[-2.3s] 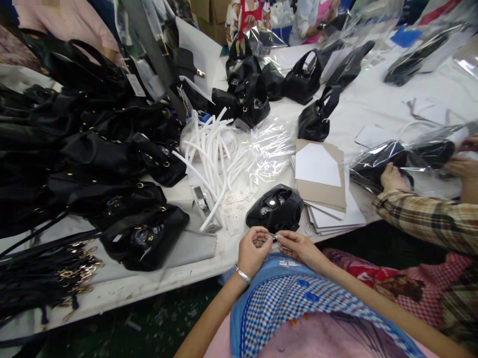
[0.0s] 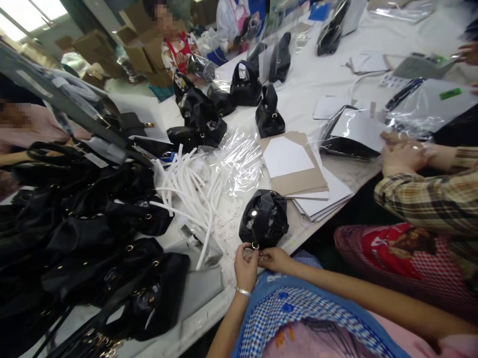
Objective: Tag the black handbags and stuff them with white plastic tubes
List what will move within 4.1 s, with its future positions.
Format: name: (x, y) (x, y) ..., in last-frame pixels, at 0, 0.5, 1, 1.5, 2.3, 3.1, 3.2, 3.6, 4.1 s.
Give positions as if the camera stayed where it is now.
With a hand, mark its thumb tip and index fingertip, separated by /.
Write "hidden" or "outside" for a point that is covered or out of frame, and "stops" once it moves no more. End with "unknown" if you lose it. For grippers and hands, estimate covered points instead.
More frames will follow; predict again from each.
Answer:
white hang tag with string: (258, 259) (260, 259) (284, 258) (281, 217) (268, 219) (277, 224) (273, 221) stops
left hand: (257, 250)/(252, 246) (260, 257)/(254, 250) (272, 260)/(273, 260) (256, 221)/(261, 213) (249, 217)/(248, 207) (250, 216)/(250, 211) (255, 218)/(255, 213) (260, 224)/(264, 222) (264, 226)/(266, 223)
right hand: (258, 265)/(259, 263) (261, 264)/(263, 268) (282, 267)/(279, 263) (284, 219)/(279, 213) (273, 221)/(274, 227) (274, 219)/(276, 227) (272, 217)/(273, 225) (275, 220)/(276, 223) (271, 220)/(275, 224)

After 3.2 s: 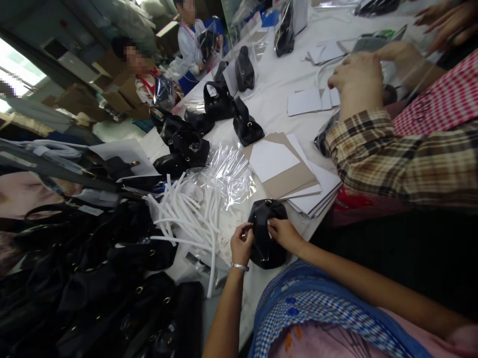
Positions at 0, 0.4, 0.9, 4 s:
left hand: (252, 231)/(251, 225) (259, 235)/(262, 233) (262, 237)/(264, 233) (257, 233)/(254, 228)
right hand: (269, 226)/(272, 233) (272, 228)/(275, 231) (268, 228)/(274, 231) (280, 235)/(273, 232)

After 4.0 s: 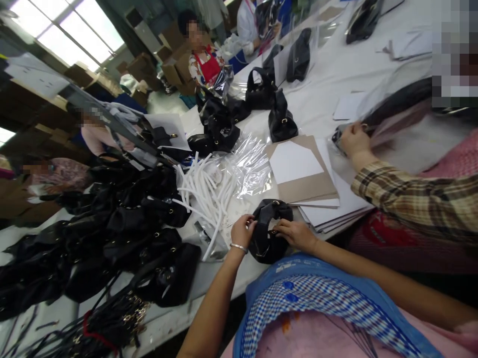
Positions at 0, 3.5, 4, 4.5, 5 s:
black handbag: (270, 231) (260, 219) (253, 225) stops
white plastic tube: (215, 235) (215, 235) (211, 224) (246, 270) (256, 256)
left hand: (257, 225)/(257, 220) (253, 207)/(255, 203) (209, 229)/(212, 229) (232, 275)/(243, 280) (247, 213)/(251, 213)
right hand: (278, 234)/(273, 230) (272, 229)/(272, 228) (278, 250)/(277, 248) (246, 249)/(245, 249) (255, 226)/(252, 230)

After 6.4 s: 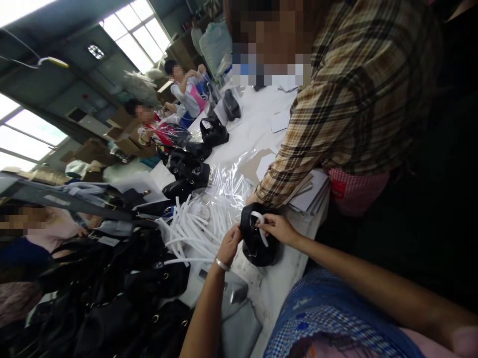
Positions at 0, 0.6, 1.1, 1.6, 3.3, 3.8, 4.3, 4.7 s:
black handbag: (260, 235) (265, 264) (270, 255) (271, 255) (258, 131) stops
black handbag: (195, 173) (195, 173) (195, 173) (195, 173) (195, 173) (194, 174) (181, 170) (242, 225)
white plastic tube: (261, 223) (264, 239) (261, 247) hidden hidden hidden hidden hidden
left hand: (245, 228)/(251, 225) (252, 253)/(254, 245) (258, 261)/(259, 253) (259, 256)/(263, 248) unknown
right hand: (258, 224)/(258, 223) (265, 246)/(260, 244) (267, 259)/(268, 265) (272, 254)/(266, 254) (235, 111)/(239, 112) (175, 156)/(179, 165) (151, 147)/(165, 154) (194, 216)/(213, 214)

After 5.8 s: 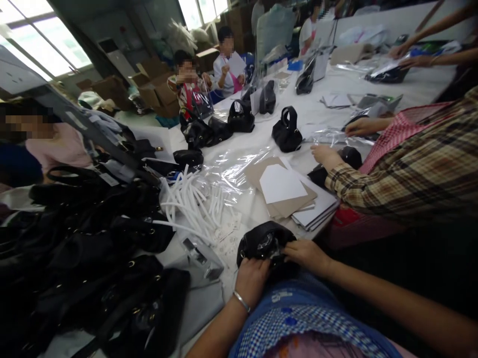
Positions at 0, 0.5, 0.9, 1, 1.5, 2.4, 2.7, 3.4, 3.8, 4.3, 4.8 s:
black handbag: (266, 251) (270, 254) (270, 255) (271, 257) (274, 263) (271, 261) (275, 253) (274, 252) (271, 252) (269, 246) (264, 249)
left hand: (269, 271)/(270, 265) (271, 281)/(272, 275) (274, 285)/(271, 281) (276, 287)/(273, 283) (257, 248)/(259, 239) (253, 250)/(261, 227) (257, 246)/(262, 233) (271, 249)/(256, 224) (266, 243)/(258, 225) (266, 241)/(262, 220) (230, 238)/(232, 235)
right hand: (285, 259)/(285, 256) (281, 264)/(266, 260) (270, 260)/(266, 262) (273, 265)/(265, 267) (288, 281)/(278, 281) unknown

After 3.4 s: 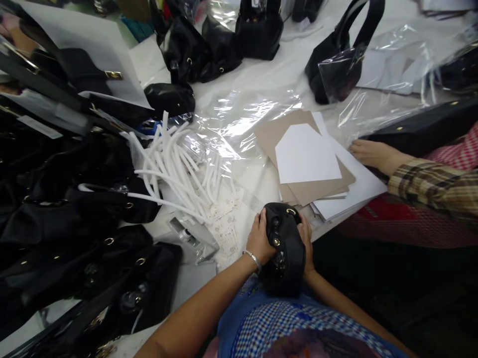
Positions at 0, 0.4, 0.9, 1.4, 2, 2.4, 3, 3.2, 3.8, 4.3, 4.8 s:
black handbag: (282, 249) (279, 248) (277, 241) (273, 251) stops
white hang tag with string: hidden hidden hidden (227, 220) (234, 204) (225, 254) (256, 335) (257, 305) (261, 293) (261, 294) (266, 285)
left hand: (279, 243)/(264, 210) (272, 233)/(266, 211) (274, 233)/(272, 207) (228, 222)/(231, 217) (233, 213)/(233, 214) (230, 251)/(232, 252) (260, 347)/(270, 332) (258, 301)/(264, 293) (266, 282)/(264, 275) (268, 288)/(265, 281) (266, 281)/(265, 279)
right hand: (301, 230)/(301, 215) (296, 227)/(294, 214) (291, 219)/(293, 208) (313, 242)/(315, 225) (315, 282)/(305, 263) (289, 336)/(275, 298) outside/(318, 332) (398, 356)/(365, 311) (311, 355)/(298, 328) (291, 337)/(282, 320) (274, 302)/(273, 293)

